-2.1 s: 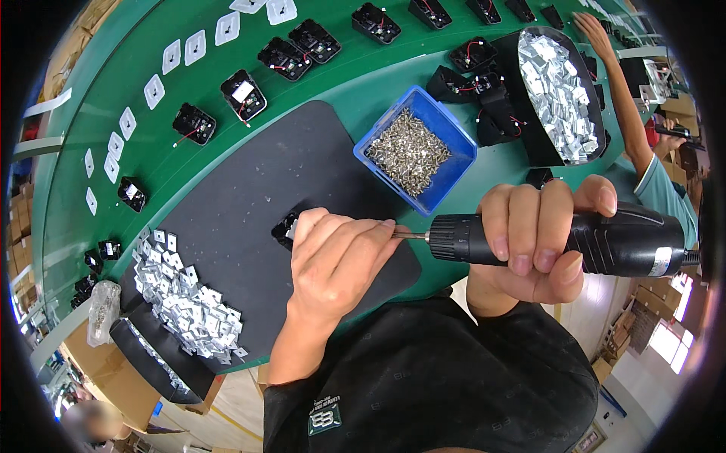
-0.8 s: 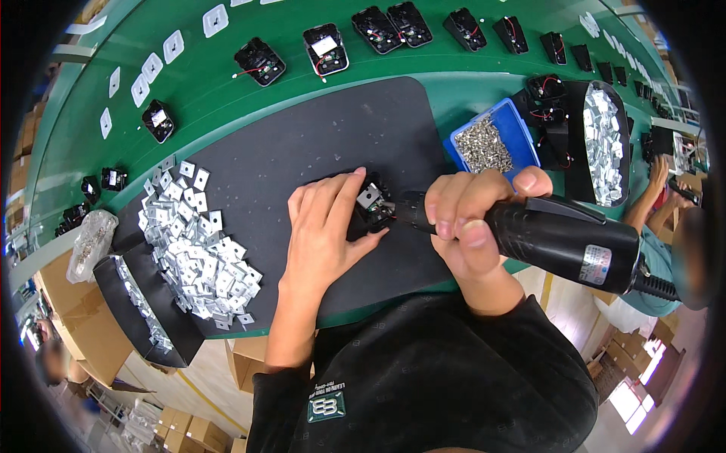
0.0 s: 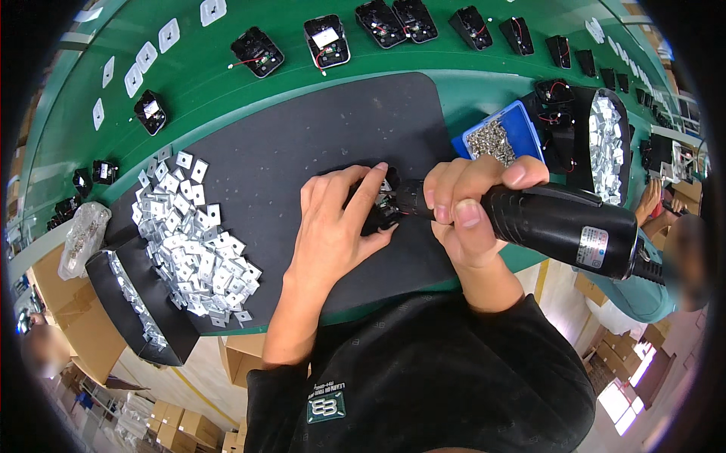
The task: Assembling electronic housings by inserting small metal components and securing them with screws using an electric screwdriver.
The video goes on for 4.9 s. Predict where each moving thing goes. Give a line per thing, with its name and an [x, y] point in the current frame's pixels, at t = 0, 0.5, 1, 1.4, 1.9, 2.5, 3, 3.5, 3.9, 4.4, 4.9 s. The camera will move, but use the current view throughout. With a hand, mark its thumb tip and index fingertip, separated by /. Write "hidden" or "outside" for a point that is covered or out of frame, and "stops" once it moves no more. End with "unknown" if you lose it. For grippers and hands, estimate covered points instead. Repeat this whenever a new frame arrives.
black electric screwdriver: [520, 215] [500, 243] [602, 211] [586, 186] [594, 198] [583, 181] [580, 178] [595, 204] [601, 225] [599, 236] [599, 244]
black plastic housing: [375, 200] [370, 199] [204, 94] [191, 98] stops
black plastic housing: [258, 52] [258, 52] [258, 52] [300, 115] [345, 189] [345, 189] [345, 189] [337, 186] [351, 177] [386, 174] [386, 174]
small square metal plate: hidden hidden hidden hidden hidden [324, 188] [338, 193] [332, 181] [346, 173] [361, 173] [382, 174]
left hand: [379, 224]/[382, 169] [372, 220]/[370, 164] [220, 108]/[184, 65] [309, 149]/[286, 84] [209, 179]/[191, 173] [319, 194]/[311, 184] [334, 202]/[325, 200] [328, 182]/[316, 158] [342, 182]/[345, 152] [419, 221]/[422, 191] [449, 222]/[446, 213]
right hand: [446, 206]/[509, 172] [422, 224]/[488, 186] [604, 204]/[631, 179] [575, 163]/[604, 150] [596, 182]/[621, 164] [575, 157]/[602, 140] [569, 157]/[599, 140] [595, 191]/[626, 170] [615, 238]/[645, 206] [613, 267]/[650, 212] [615, 278]/[654, 220]

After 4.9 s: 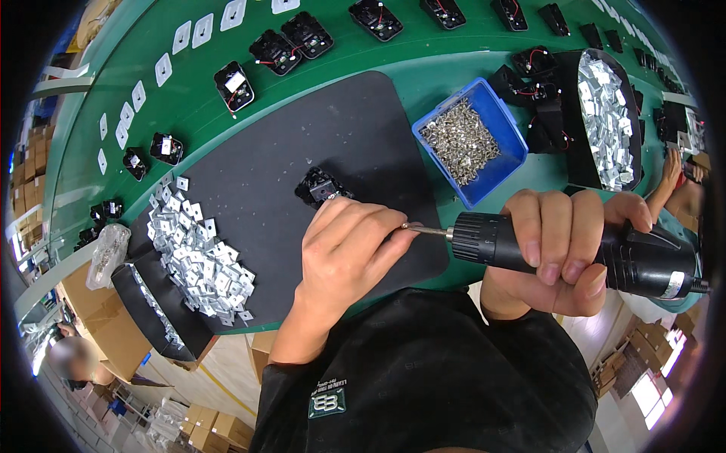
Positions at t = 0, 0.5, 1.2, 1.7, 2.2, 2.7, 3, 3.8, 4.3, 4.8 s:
black electric screwdriver: [571, 248] [564, 245] [553, 222] [505, 209] [467, 188] [464, 182] [465, 181] [454, 180] [444, 184] [600, 231]
black plastic housing: [322, 191] [322, 191] [329, 194] [337, 191] [349, 194] [351, 192] [353, 193] [351, 191] [344, 188] [351, 267]
small square metal plate: [323, 189] [323, 189] [327, 191] [335, 188] [349, 187] [351, 185] [352, 184] [352, 182] [344, 180] [274, 165]
left hand: [405, 228]/[394, 221] [403, 232]/[395, 227] [322, 199]/[313, 172] [329, 235]/[296, 161] [364, 217]/[341, 159] [361, 213]/[347, 159] [362, 211]/[348, 159] [362, 210]/[349, 157] [359, 211]/[342, 157] [350, 303]/[360, 239]
right hand: [593, 296]/[655, 207] [577, 291]/[644, 197] [567, 262]/[618, 175] [469, 220]/[539, 118] [397, 181]/[459, 105] [401, 179]/[467, 104] [411, 179]/[476, 101] [390, 185]/[445, 146] [371, 190]/[433, 98] [642, 278]/[682, 180]

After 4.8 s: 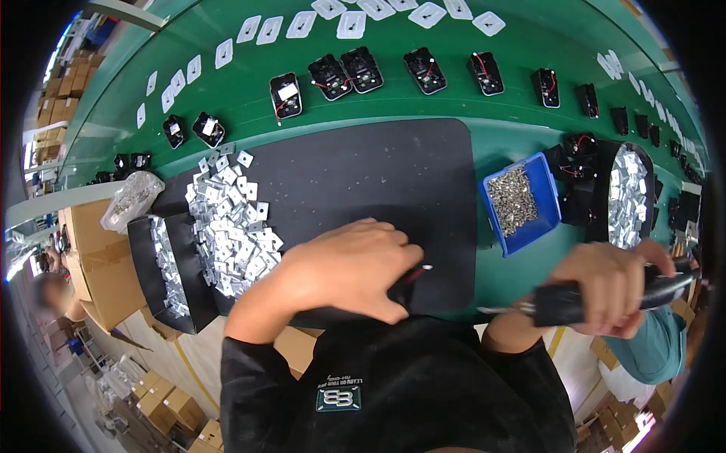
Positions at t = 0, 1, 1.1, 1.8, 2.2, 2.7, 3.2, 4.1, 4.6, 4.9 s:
black electric screwdriver: [607, 294] [600, 228] [600, 227] [615, 256] [608, 249] [603, 251] [611, 274] [608, 297] [603, 305] [599, 302]
black plastic housing: [402, 283] [244, 117] stops
black plastic housing: [329, 77] [373, 191] [376, 200] [383, 206] [383, 206] [382, 199] [414, 197] stops
small square metal plate: [357, 173] [243, 117] stops
small square metal plate: hidden hidden hidden [260, 150] [379, 206] [388, 191] [433, 191] stops
left hand: [390, 314]/[413, 261] [365, 207]/[371, 146] [370, 225]/[382, 166] [258, 159]/[251, 153] [366, 212]/[362, 203] [374, 197]/[378, 176] [465, 254]/[475, 214] [468, 271]/[497, 253] [463, 272]/[493, 254] [460, 271]/[488, 252]
right hand: [630, 332]/[671, 267] [591, 211]/[619, 199] [592, 210]/[619, 197] [619, 249]/[641, 225] [611, 246]/[632, 220] [605, 248]/[631, 214] [621, 302]/[654, 253] [622, 340]/[656, 291] [610, 354]/[650, 313] [595, 360]/[650, 318]

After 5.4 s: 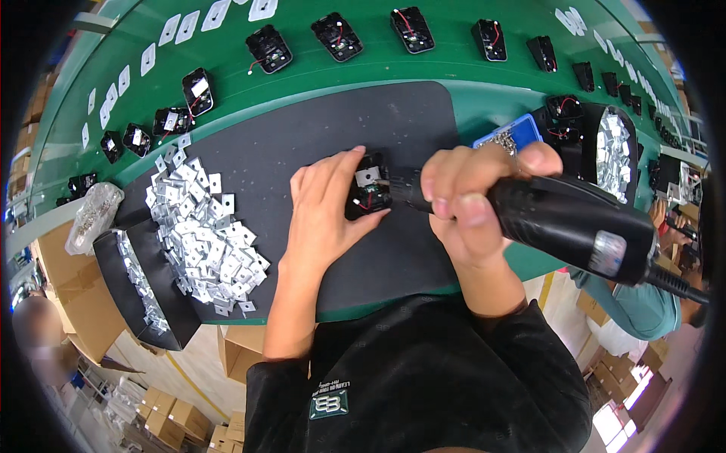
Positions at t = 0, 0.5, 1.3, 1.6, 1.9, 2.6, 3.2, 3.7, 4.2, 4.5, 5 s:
black electric screwdriver: [524, 208] [513, 193] [607, 223] [618, 214] [603, 193] [605, 198] [607, 210] [593, 197] [624, 249] [628, 255] [616, 230]
black plastic housing: [369, 186] [375, 187] [351, 169] [215, 81] [210, 83] [197, 89] stops
black plastic housing: [269, 49] [269, 49] [269, 49] [269, 49] [246, 52] [350, 191] [350, 191] [350, 185] [380, 181] stops
small square metal plate: [368, 177] [374, 177] [346, 164] [214, 77] [209, 80] [198, 87] stops
small square metal plate: hidden hidden hidden hidden hidden hidden [338, 193] [347, 176] [377, 175] stops
left hand: [373, 213]/[361, 151] [382, 211]/[374, 152] [355, 189]/[340, 128] [233, 104]/[206, 57] [261, 78]/[246, 23] [235, 182]/[215, 179] [322, 203]/[316, 192] [341, 182]/[330, 164] [480, 225]/[493, 188] [503, 217]/[511, 195] [488, 205]/[496, 193]
right hand: [460, 201]/[533, 150] [441, 179]/[501, 136] [607, 238]/[662, 172] [617, 204]/[645, 180] [591, 174]/[616, 157] [605, 187]/[627, 166] [606, 204]/[633, 175] [577, 179]/[605, 154] [638, 271]/[667, 232] [635, 278]/[667, 239] [607, 216]/[630, 188]

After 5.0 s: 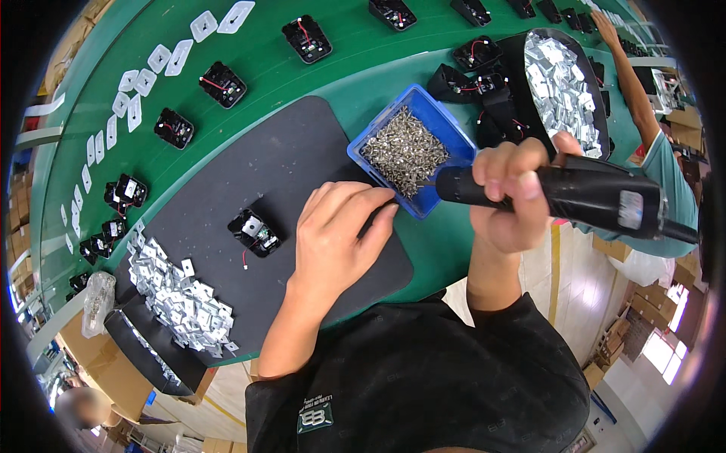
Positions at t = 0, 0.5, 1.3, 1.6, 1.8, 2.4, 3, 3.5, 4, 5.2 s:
black electric screwdriver: [550, 193] [575, 222] [555, 240] [515, 240] [450, 235] [351, 215] [341, 240] [558, 179] [544, 152] [568, 164]
black plastic housing: [254, 233] [254, 233] [254, 233] [254, 233] [254, 233] [260, 235] [265, 237] [147, 179] [128, 193] [128, 193]
black plastic housing: [174, 128] [174, 128] [174, 128] [174, 128] [174, 128] [174, 128] [174, 128] [174, 128] [244, 211] [272, 222]
small square metal plate: [252, 226] [252, 226] [252, 226] [252, 226] [252, 226] [257, 228] [261, 230] [145, 176] [129, 189] [129, 189]
left hand: [387, 209]/[386, 195] [421, 215]/[413, 199] [401, 241]/[385, 228] [363, 265]/[325, 226] [296, 264]/[231, 212] unknown
right hand: [525, 180]/[561, 124] [592, 253]/[632, 171] [581, 291]/[643, 193] [545, 293]/[613, 169] [456, 278]/[535, 95] [288, 217]/[315, 141] [265, 250]/[285, 215] [559, 174]/[597, 123] [525, 133]/[552, 106] [572, 158]/[588, 114]

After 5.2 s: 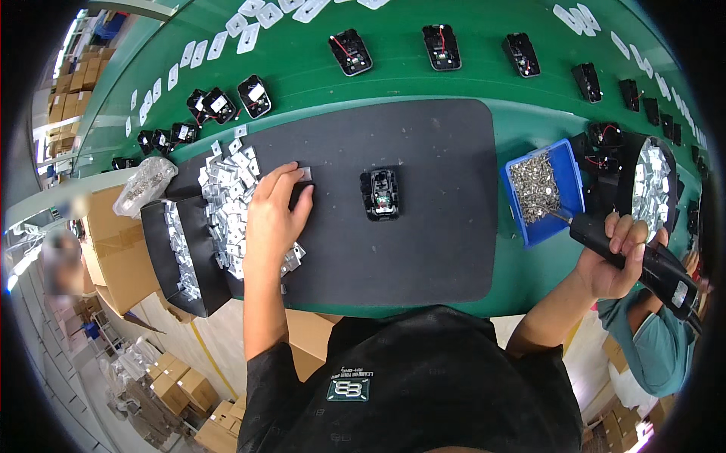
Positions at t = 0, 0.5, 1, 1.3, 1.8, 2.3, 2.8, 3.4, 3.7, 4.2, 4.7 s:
black electric screwdriver: [633, 256] [621, 236] [627, 249] [627, 258] [619, 296] [611, 295] [600, 287] [536, 224] [525, 212] [512, 213] [594, 246]
black plastic housing: [380, 194] [380, 194] [380, 194] [383, 192] [400, 190] [400, 190] [400, 190] [404, 193] [406, 195] [408, 191] [464, 183]
small square metal plate: [303, 174] [327, 180] [381, 190] [387, 184] [403, 185] [403, 185] [403, 185] [402, 187] [407, 187] [406, 184] [468, 171]
left hand: [302, 185]/[298, 175] [320, 193]/[313, 184] [373, 197]/[366, 186] [376, 191]/[368, 167] [477, 259]/[485, 228] [478, 260]/[476, 245] [467, 250]/[459, 243] [404, 221]/[396, 162] [412, 218]/[408, 164] [413, 216]/[410, 162] [456, 207]/[472, 146]
right hand: [638, 253]/[661, 224] [613, 222]/[638, 199] [626, 241]/[654, 213] [632, 257]/[660, 226] [628, 341]/[672, 292] [617, 347]/[664, 292] [586, 330]/[646, 277] [481, 210]/[549, 159] [459, 196]/[514, 151] [438, 198]/[490, 177] [582, 242]/[640, 207]

